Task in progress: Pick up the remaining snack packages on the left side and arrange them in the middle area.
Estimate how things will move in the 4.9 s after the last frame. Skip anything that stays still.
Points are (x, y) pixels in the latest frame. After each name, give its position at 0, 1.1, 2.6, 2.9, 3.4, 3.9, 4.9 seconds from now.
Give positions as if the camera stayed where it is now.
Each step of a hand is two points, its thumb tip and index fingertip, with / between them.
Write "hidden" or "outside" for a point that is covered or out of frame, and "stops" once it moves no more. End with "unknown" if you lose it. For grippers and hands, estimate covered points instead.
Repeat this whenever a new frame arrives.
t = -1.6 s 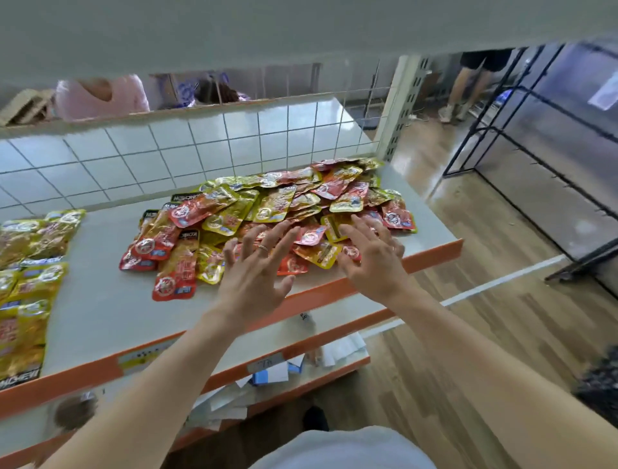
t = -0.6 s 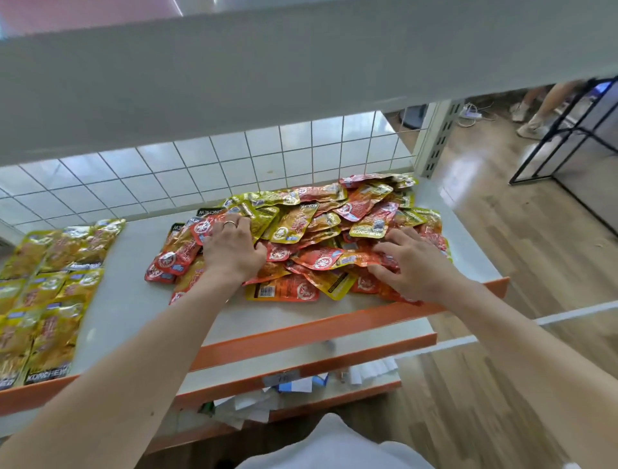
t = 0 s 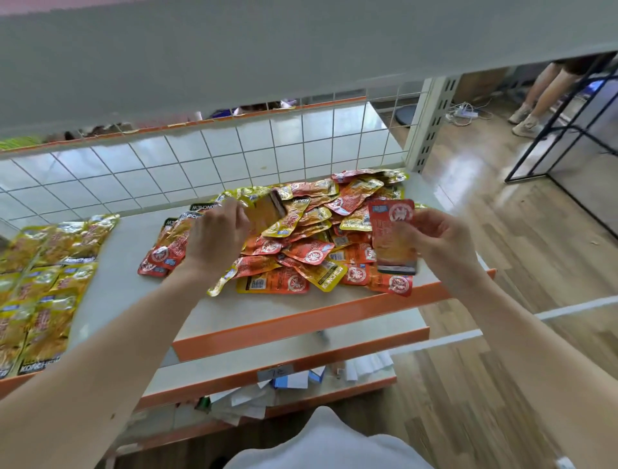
yellow snack packet: (263, 212) (40, 342) (81, 295) stops
red snack packet: (393, 236) (145, 302) (133, 296) (132, 297) (130, 301) stops
left hand: (238, 209)/(237, 214) (42, 330)/(37, 300) (49, 340)/(62, 306) (67, 337)/(74, 300) (83, 321)/(87, 291) (84, 320)/(86, 289) (84, 299)/(86, 282)
right hand: (395, 227)/(396, 221) (143, 296)/(134, 274) (128, 290)/(138, 269) (128, 291)/(136, 273) (128, 294)/(133, 274) (127, 295)/(136, 273) (126, 296)/(139, 274)

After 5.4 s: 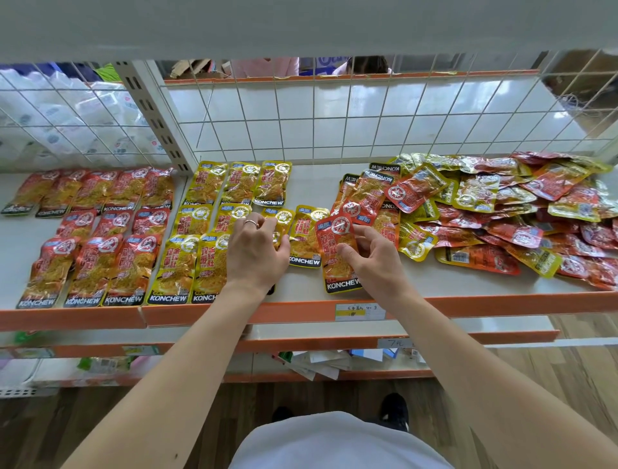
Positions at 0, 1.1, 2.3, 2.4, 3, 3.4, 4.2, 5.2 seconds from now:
yellow snack packet: (306, 236) (310, 223) (302, 186) stops
red snack packet: (338, 253) (348, 234) (279, 247) (259, 251) (141, 281) (20, 272) (29, 242) (34, 231)
left hand: (283, 237)/(270, 227) (312, 250)/(307, 229) (217, 263)/(210, 221) (190, 280)/(178, 233) (65, 343)/(35, 290) outside outside/(24, 246) (11, 270)/(31, 239)
right hand: (338, 245)/(343, 225) (349, 227)/(354, 212) (279, 246)/(277, 225) (259, 255)/(253, 234) (135, 287)/(138, 267) outside/(10, 252) (29, 236)/(40, 219) (30, 279)/(53, 247)

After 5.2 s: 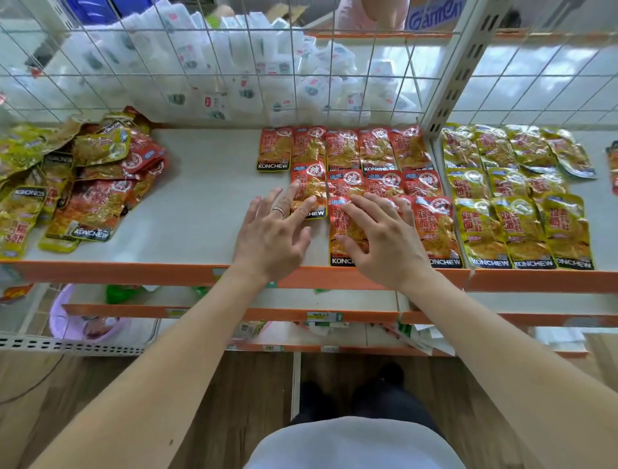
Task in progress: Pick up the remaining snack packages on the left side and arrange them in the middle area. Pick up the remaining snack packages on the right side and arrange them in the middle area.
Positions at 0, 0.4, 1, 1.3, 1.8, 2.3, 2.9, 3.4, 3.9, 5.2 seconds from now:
yellow snack packet: (56, 176) (56, 176) (56, 176) (56, 176) (56, 176) (56, 176) (56, 176) (28, 198) (77, 196) (250, 217)
red snack packet: (97, 210) (97, 210) (97, 210) (97, 210) (97, 210) (97, 210) (97, 210) (89, 210) (152, 204) (303, 227)
left hand: (307, 228)/(310, 197) (309, 230)/(309, 201) (309, 230)/(307, 202) (298, 222)/(294, 200) (209, 239)/(180, 193) (44, 302)/(1, 256) outside (1, 216)/outside (53, 212)/(24, 187) (225, 202)/(223, 187)
right hand: (341, 237)/(343, 206) (339, 237)/(346, 206) (339, 239)/(344, 209) (338, 237)/(345, 187) (289, 238)/(297, 161) (127, 275)/(129, 208) (95, 211)/(73, 186) (84, 207)/(102, 220) (146, 206)/(154, 197) (295, 226)/(310, 193)

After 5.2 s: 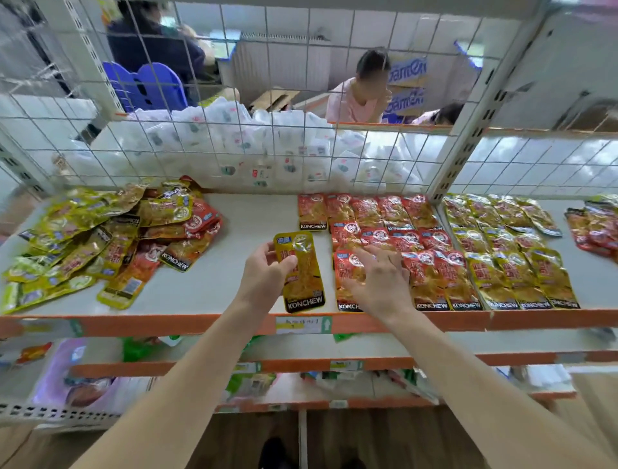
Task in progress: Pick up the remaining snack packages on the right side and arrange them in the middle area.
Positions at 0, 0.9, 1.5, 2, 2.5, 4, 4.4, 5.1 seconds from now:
yellow snack packet: (299, 271) (456, 288) outside (604, 270) (572, 245) (554, 243) stops
left hand: (293, 259)/(291, 246) (460, 276)/(469, 272) outside outside (590, 236)/(578, 219) (573, 276)/(551, 258) (580, 279)/(558, 260) outside
right hand: (345, 278)/(354, 249) (519, 312)/(525, 291) outside outside outside (583, 270)/(565, 247) (590, 271)/(574, 245) outside

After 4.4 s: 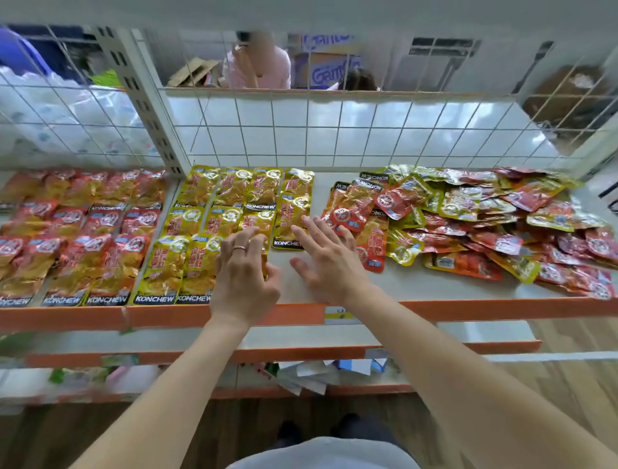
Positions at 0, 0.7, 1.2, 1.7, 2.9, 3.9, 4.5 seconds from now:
red snack packet: (402, 198) (402, 198) (402, 198) (415, 202) (322, 314) outside outside
red snack packet: hidden hidden hidden (580, 267) (458, 296) (111, 414) outside
left hand: (267, 266)/(263, 244) (365, 262)/(363, 238) (410, 222)/(393, 192) (431, 214)/(410, 199) (316, 290)/(324, 284) outside outside
right hand: (292, 257)/(293, 225) (461, 263)/(465, 227) (563, 277)/(570, 254) (562, 279)/(576, 240) (463, 303)/(429, 279) (71, 390)/(98, 382) outside

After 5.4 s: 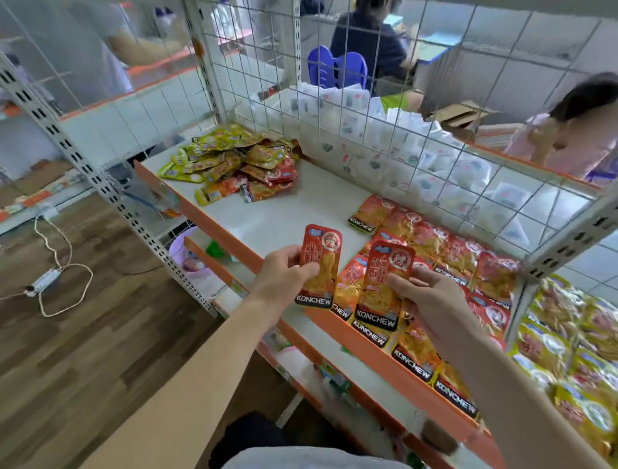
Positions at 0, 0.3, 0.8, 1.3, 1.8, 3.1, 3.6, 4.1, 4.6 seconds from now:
red snack packet: (319, 266) (332, 241) (353, 235) (356, 230) stops
red snack packet: (384, 285) (369, 273) (335, 258) (322, 250) (322, 254) (322, 258) (327, 265) stops
left hand: (319, 264)/(324, 256) (330, 238)/(327, 218) (354, 233)/(359, 221) (333, 210)/(342, 212) (338, 263)/(355, 239) (340, 269)/(355, 245) (341, 293)/(364, 273) (342, 292)/(365, 274) (327, 274)/(345, 254)
right hand: (384, 276)/(390, 267) (378, 274)/(387, 266) (352, 269)/(358, 263) (338, 256)/(362, 250) (352, 268)/(370, 255) (386, 300)/(400, 274) (381, 292)/(409, 277) (380, 289)/(407, 275) (348, 292)/(370, 269)

